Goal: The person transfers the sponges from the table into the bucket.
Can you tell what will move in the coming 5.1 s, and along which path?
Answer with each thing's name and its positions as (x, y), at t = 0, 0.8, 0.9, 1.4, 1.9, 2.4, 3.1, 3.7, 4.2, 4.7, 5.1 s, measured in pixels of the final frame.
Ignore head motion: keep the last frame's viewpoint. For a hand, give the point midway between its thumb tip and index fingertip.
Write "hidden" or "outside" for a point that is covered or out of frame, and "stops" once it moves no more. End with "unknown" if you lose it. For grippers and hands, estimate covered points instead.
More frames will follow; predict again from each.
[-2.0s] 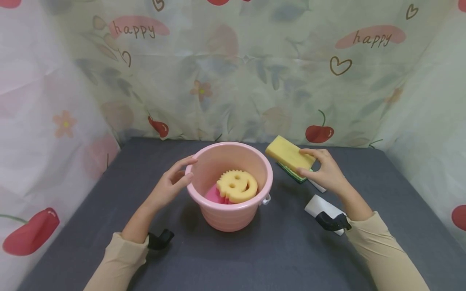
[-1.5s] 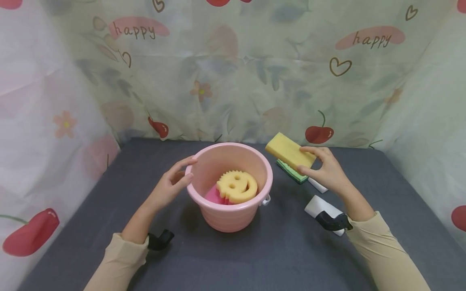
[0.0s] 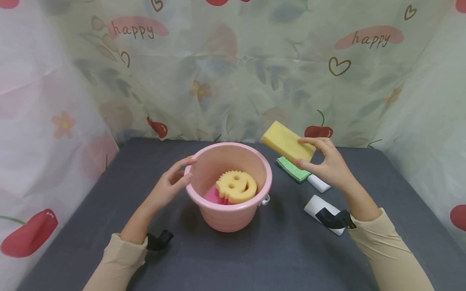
yellow rectangular sponge: (288, 144) (276, 145) (273, 146) (263, 150) (253, 152) (243, 154) (236, 159) (233, 161) (234, 176) (233, 182) (233, 182)
right hand: (295, 151) (284, 153) (282, 154) (272, 157) (264, 158) (254, 161) (247, 165) (243, 167) (242, 167) (259, 161) (280, 153)

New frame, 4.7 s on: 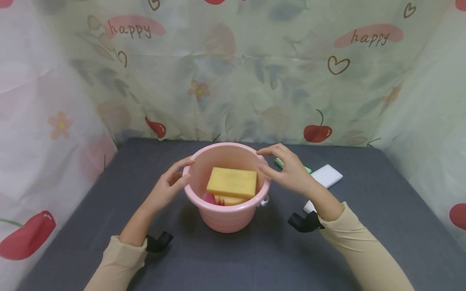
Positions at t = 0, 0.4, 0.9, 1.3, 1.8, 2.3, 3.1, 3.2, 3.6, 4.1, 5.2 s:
green scouring sponge: (280, 163) (280, 163) (280, 163) (280, 163) (292, 168) (293, 168) (295, 162) (295, 161) (295, 158) (293, 155) (289, 151)
right hand: (258, 161) (279, 153) (292, 156) (295, 165) (296, 169) (297, 167) (300, 162) (301, 161) (300, 158) (299, 155) (297, 152)

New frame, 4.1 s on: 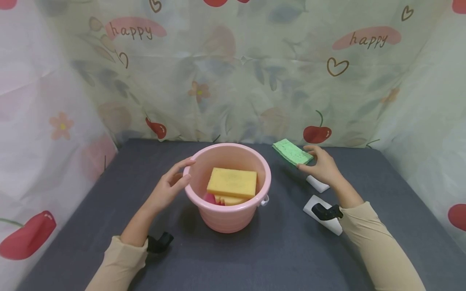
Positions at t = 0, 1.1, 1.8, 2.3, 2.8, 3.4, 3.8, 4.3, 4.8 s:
green scouring sponge: (293, 154) (289, 149) (285, 144) (279, 143) (267, 150) (249, 161) (241, 167) (233, 172) (229, 176)
right hand: (299, 156) (296, 153) (294, 150) (290, 150) (281, 156) (264, 166) (256, 171) (250, 176) (245, 179)

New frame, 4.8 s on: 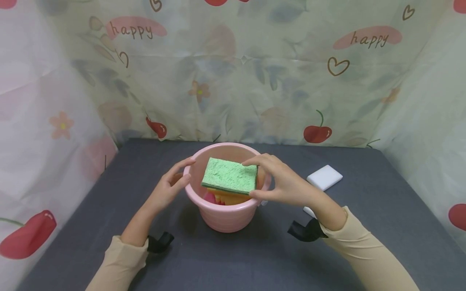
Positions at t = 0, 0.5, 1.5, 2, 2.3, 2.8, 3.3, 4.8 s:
green scouring sponge: (229, 176) (228, 177) (230, 189) stops
right hand: (246, 179) (243, 181) (250, 178) (266, 166) (279, 158) (310, 148) (320, 156) (320, 169)

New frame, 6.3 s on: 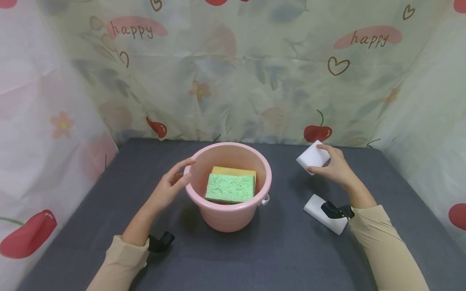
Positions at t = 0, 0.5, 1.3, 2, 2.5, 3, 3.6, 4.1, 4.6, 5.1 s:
white foam sponge: (314, 158) (310, 154) (300, 149) (291, 146) (283, 147) (271, 151) (261, 157) (253, 159) (245, 162) (235, 167)
right hand: (310, 157) (307, 154) (299, 151) (289, 150) (282, 152) (271, 157) (263, 162) (254, 164) (247, 165) (245, 164)

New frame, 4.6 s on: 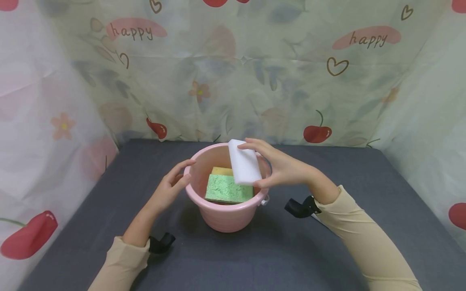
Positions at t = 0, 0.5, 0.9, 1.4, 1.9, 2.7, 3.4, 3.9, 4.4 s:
white foam sponge: (245, 162) (234, 167) stops
white foam sponge: (316, 217) (316, 217) (316, 217) (316, 217) (316, 217) (316, 217) (324, 214) (318, 205) (312, 194)
right hand: (246, 165) (245, 164) (244, 166) (265, 157) (291, 167) (314, 197) (318, 208) (316, 202) (310, 192)

